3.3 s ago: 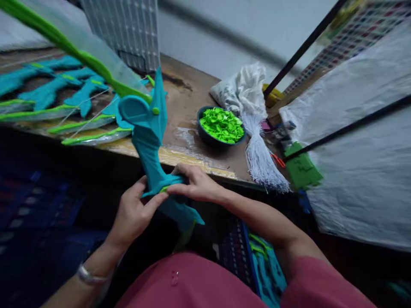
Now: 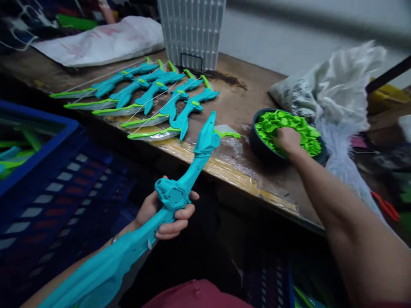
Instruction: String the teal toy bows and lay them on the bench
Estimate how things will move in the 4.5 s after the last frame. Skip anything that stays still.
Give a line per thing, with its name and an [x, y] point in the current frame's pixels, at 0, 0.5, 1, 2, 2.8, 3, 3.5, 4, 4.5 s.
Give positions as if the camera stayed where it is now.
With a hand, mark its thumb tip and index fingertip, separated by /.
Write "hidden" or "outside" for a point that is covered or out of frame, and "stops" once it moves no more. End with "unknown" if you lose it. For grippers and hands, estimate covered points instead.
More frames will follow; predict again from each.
teal toy bow with green limbs: [173, 194] [172, 224] [181, 263] [189, 287] outside outside [171, 227] [152, 215] [172, 248]
small green plastic cap: hidden [290, 137] [188, 273] [193, 287] outside outside [171, 224] [150, 216] [172, 250]
left hand: [174, 180]/[197, 195] [154, 201]/[202, 216] [161, 243]/[203, 255] outside/[193, 301] outside outside/[212, 300] [182, 228]/[187, 214] [193, 227]/[189, 203] [209, 240]/[205, 235]
right hand: [266, 131]/[275, 135] [288, 139]/[287, 139] [191, 283]/[197, 281] outside/[196, 303] outside/[202, 281] outside/[202, 283] [225, 258]/[227, 236] [324, 202]/[328, 208] [344, 213]/[334, 210]

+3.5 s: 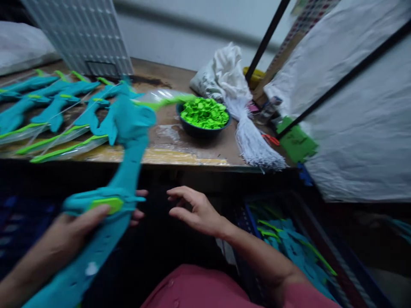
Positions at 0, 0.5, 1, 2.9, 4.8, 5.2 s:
teal toy bow with green limbs: [108, 208] [77, 202] [126, 233] hidden [145, 239] [146, 257]
small green plastic cap: [107, 205] [75, 204] [127, 234] hidden [142, 249] [145, 265]
left hand: [116, 201]/[129, 195] [128, 196]/[124, 184] [161, 209]/[159, 209] unknown
right hand: [169, 209]/[168, 194] [243, 151]/[247, 153] [247, 150]/[245, 152] [246, 149]/[245, 144] unknown

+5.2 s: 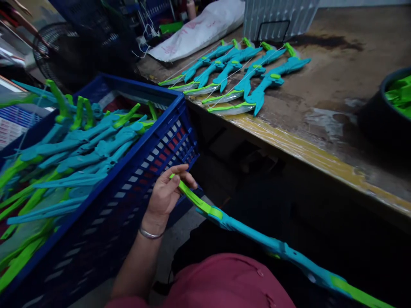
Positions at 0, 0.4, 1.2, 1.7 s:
teal toy bow with green limbs: [277, 250] [291, 253] [242, 238] [250, 234]
left hand: [179, 177]/[186, 169] [187, 185]/[193, 180] [165, 204]/[176, 210] [169, 197]/[182, 201]

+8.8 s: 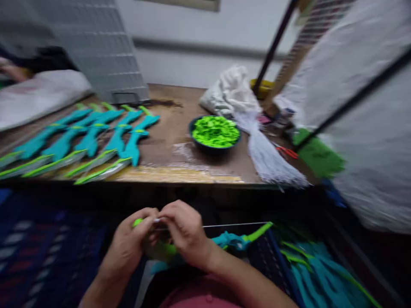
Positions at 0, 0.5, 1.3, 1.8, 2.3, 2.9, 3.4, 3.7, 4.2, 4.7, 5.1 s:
teal toy bow with green limbs: [222, 242] [197, 242] [197, 245] [191, 248] [193, 248] [218, 240] [231, 248] [238, 253] [215, 266] [230, 257] [225, 245]
small green plastic cap: hidden [201, 247] [199, 250] [193, 256] [196, 254] [219, 249] hidden hidden hidden hidden [226, 253]
white bowstring: [218, 225] [199, 223] [196, 226] [189, 228] [189, 227] [201, 225] [220, 231] [229, 235] [217, 245] [226, 242] [204, 221]
left hand: [159, 212]/[158, 217] [140, 223]/[141, 232] [138, 228]/[140, 237] [131, 230]/[136, 240] [132, 233]/[136, 242] [133, 237]/[136, 237] unknown
right hand: [157, 222]/[151, 226] [146, 228]/[141, 233] [140, 231]/[142, 240] [140, 238]/[130, 248] [138, 242]/[127, 243] [133, 239]/[137, 236] unknown

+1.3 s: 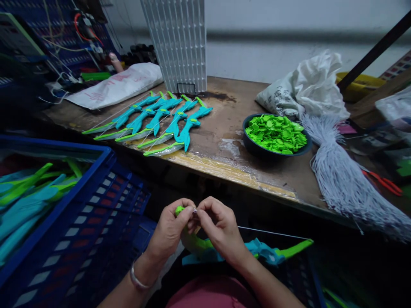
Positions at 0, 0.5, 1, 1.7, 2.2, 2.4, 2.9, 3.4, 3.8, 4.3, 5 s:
teal toy bow with green limbs: [254, 249] [248, 249] [250, 251] [269, 253] [284, 269] [292, 279] [278, 283] [292, 282] [273, 262] [281, 293] [209, 129]
small green plastic cap: [256, 256] [250, 259] [252, 258] [270, 264] hidden hidden hidden hidden [274, 270] [281, 303] [210, 128]
white bowstring: [254, 229] [246, 227] [246, 227] [250, 228] [271, 244] [283, 254] [283, 262] [288, 262] [252, 225] [280, 250] [191, 124]
left hand: [195, 206]/[194, 215] [192, 206]/[191, 216] [191, 209]/[190, 217] [189, 212]/[188, 213] unknown
right hand: [198, 210]/[198, 219] [196, 217]/[190, 221] [195, 219]/[187, 216] [191, 214]/[192, 213] unknown

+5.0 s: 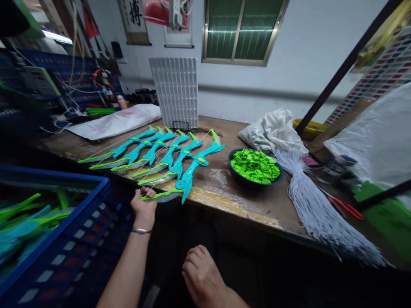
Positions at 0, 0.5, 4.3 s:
small green plastic cap: [201, 160] [199, 158] [201, 152]
left hand: [137, 183]/[143, 185] [151, 177]/[153, 177] [139, 253]/[144, 230]
right hand: [185, 271]/[183, 276] [179, 199]/[179, 180] unknown

